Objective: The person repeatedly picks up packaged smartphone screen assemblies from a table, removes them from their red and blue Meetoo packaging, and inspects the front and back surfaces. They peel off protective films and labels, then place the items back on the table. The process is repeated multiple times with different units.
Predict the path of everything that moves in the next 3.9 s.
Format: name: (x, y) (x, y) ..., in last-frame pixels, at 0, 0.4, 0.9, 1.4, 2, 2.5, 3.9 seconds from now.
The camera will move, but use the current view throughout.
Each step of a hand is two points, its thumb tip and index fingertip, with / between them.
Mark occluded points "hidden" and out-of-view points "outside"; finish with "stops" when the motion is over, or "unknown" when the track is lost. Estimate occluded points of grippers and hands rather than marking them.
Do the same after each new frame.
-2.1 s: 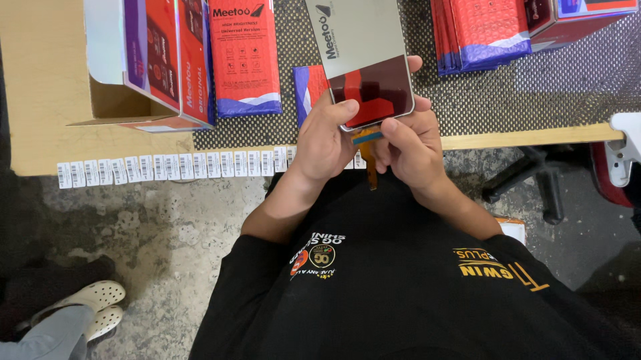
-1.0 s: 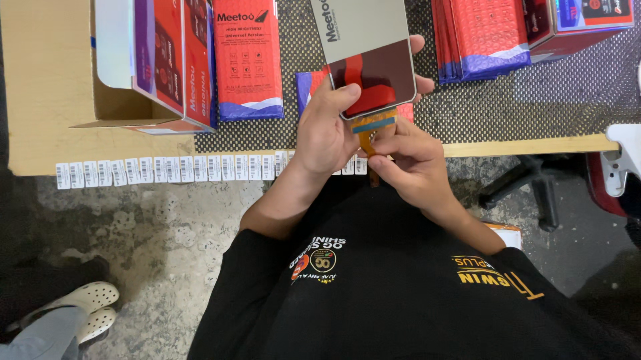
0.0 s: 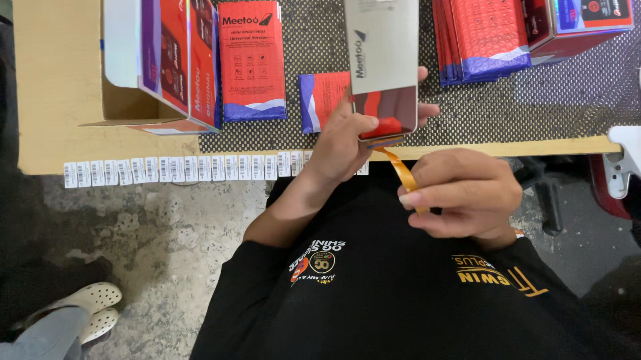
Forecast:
smartphone screen assembly with film and flex cable: (383, 62) (390, 71) (387, 72) (389, 71) (407, 81) (384, 57) (410, 122)
left hand: (382, 121)/(412, 72) (372, 118)/(417, 101) (383, 161)/(397, 100) (387, 162)/(398, 93) (388, 157)/(395, 97) (383, 139)/(365, 80) (382, 185)/(390, 185)
right hand: (409, 219)/(408, 200) (397, 157)/(398, 132) (384, 146)/(381, 126) (387, 141)/(387, 121) (426, 120)/(426, 97) (372, 142)/(395, 76) (472, 63)/(483, 63)

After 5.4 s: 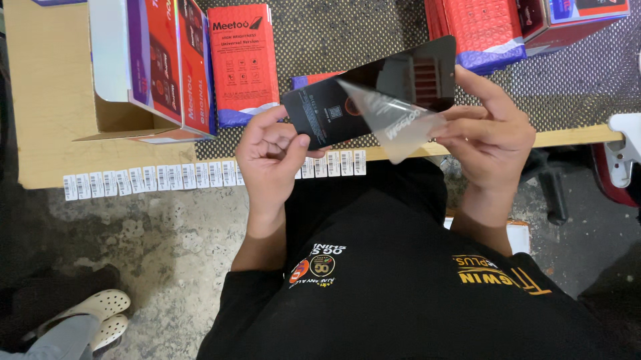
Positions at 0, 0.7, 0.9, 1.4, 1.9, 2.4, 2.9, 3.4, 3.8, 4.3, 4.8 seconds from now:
smartphone screen assembly with film and flex cable: (371, 95) (381, 97) (381, 99) (378, 100) (381, 107) (375, 110) (370, 118) (368, 125) (376, 124) (381, 116) (380, 114)
left hand: (306, 137)/(288, 111) (298, 132)/(283, 102) (297, 135)/(282, 106) (293, 132)/(279, 104) (295, 130)/(283, 103) (305, 128)/(306, 110) (295, 121)/(300, 121) (295, 121)/(301, 122) (302, 123)/(310, 117) (307, 123)/(315, 116) (307, 120)/(317, 111)
right hand: (439, 134)/(442, 125) (452, 150)/(459, 144) (456, 154)/(454, 144) (458, 158)/(455, 148) (452, 163)/(456, 168) (456, 120)/(460, 117) (453, 121)/(459, 121) (451, 131)/(455, 129) (462, 128)/(463, 121) (472, 106)/(478, 109) (476, 85)/(484, 89)

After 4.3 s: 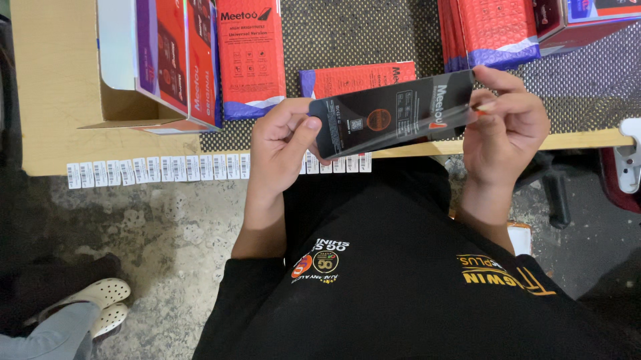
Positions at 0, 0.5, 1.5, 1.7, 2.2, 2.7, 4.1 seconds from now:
smartphone screen assembly with film and flex cable: (391, 115) (390, 113) (421, 80) (412, 83) (406, 98) (409, 112) (391, 88)
left hand: (316, 120)/(324, 113) (316, 117)/(326, 108) (310, 75)/(326, 74) (304, 78)/(324, 73) (313, 89)/(326, 84) (319, 99)/(330, 98) (313, 97)/(324, 83)
right hand: (485, 108)/(490, 111) (489, 86)/(497, 90) (568, 57)/(565, 53) (549, 60)/(563, 66) (549, 92)/(538, 83) (534, 144)/(523, 144) (387, 181)/(390, 91)

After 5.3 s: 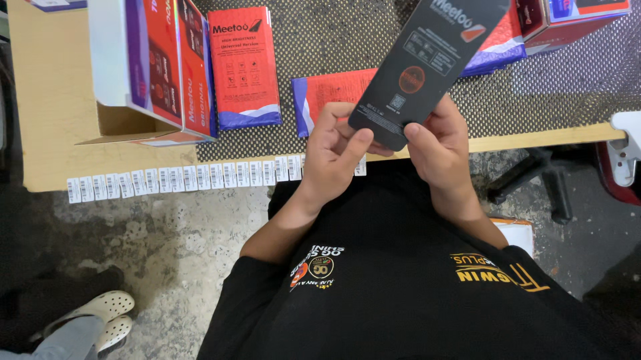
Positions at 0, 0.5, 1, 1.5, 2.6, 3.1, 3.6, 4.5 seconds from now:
smartphone screen assembly with film and flex cable: (423, 62) (386, 58) (324, 61) (317, 68) (307, 74) (326, 74) (367, 78) (361, 80)
small white barcode sticker: (361, 166) (361, 166) (361, 166) (361, 166) (357, 158) (458, 144) (371, 119) (370, 106)
left hand: (365, 134)/(363, 116) (374, 135)/(372, 74) (323, 107)/(338, 70) (333, 143)/(320, 63) (323, 154)/(314, 86) (331, 154)/(328, 101) (353, 161)/(354, 109) (356, 149)/(360, 106)
right hand: (411, 124)/(410, 89) (377, 129)/(377, 85) (360, 153)/(356, 126) (372, 170)/(358, 170) (376, 184)/(356, 166) (485, 159)/(470, 138) (355, 115)/(363, 85) (352, 102)/(382, 58)

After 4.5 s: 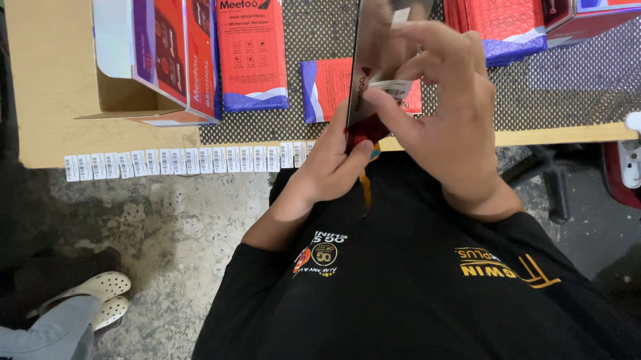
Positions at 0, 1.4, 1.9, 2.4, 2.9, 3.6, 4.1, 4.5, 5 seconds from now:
smartphone screen assembly with film and flex cable: (379, 65) (384, 61) (372, 67) (356, 64) (343, 53) (406, 77) (468, 78) (491, 90) (534, 83)
red and blue Meetoo bubble pouch: (335, 90) (335, 90) (335, 90) (335, 90) (335, 90) (335, 90) (335, 90) (335, 90) (417, 94)
small white barcode sticker: (391, 91) (395, 92) (375, 86) (359, 82) (348, 71) (406, 91) hidden hidden hidden
left hand: (368, 138)/(375, 92) (374, 140)/(380, 98) (371, 144)/(379, 93) (355, 142)/(348, 90) (358, 136)/(369, 83) (384, 148)/(396, 88) (409, 126)/(441, 78) (407, 133)/(405, 57) (397, 146)/(398, 64)
right hand: (370, 86)/(409, 39) (378, 87)/(410, 35) (393, 51)/outside (386, 78)/(442, 4) (397, 216)/(398, 197) (440, 197)/(421, 169) (428, 130)/(450, 86) (468, 122)/(490, 92) (509, 115)/(542, 90)

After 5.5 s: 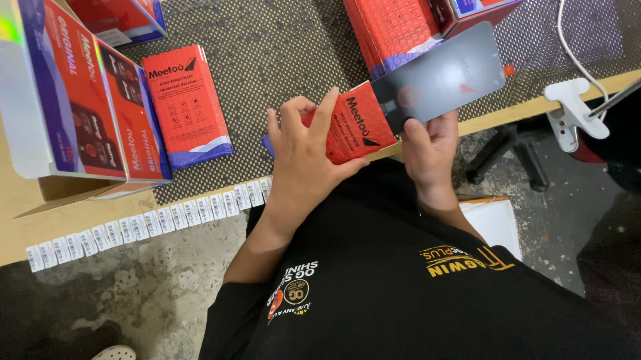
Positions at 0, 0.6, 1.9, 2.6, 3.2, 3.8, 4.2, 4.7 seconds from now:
smartphone screen assembly with film and flex cable: (433, 82) (399, 97) hidden hidden hidden hidden hidden hidden
red and blue Meetoo bubble pouch: (335, 128) (337, 124) (404, 15) (392, 18) (387, 14) stops
red and blue Meetoo bubble pouch: (187, 106) (187, 106) (187, 106) (187, 106) (183, 108) (227, 116) (234, 120) (290, 127)
left hand: (369, 167)/(334, 88) (371, 161)/(329, 83) (302, 138)/(274, 90) (272, 139)/(255, 111) (260, 139)/(212, 107) (249, 141)/(219, 115) (256, 151)/(219, 116) (290, 167)/(277, 120)
right hand: (411, 120)/(432, 93) (395, 145)/(396, 104) (442, 39)/outside (387, 77)/(412, 33) (394, 86)/(408, 72) (349, 127)/(352, 125) (328, 149)/(326, 140) (353, 115)/(353, 109)

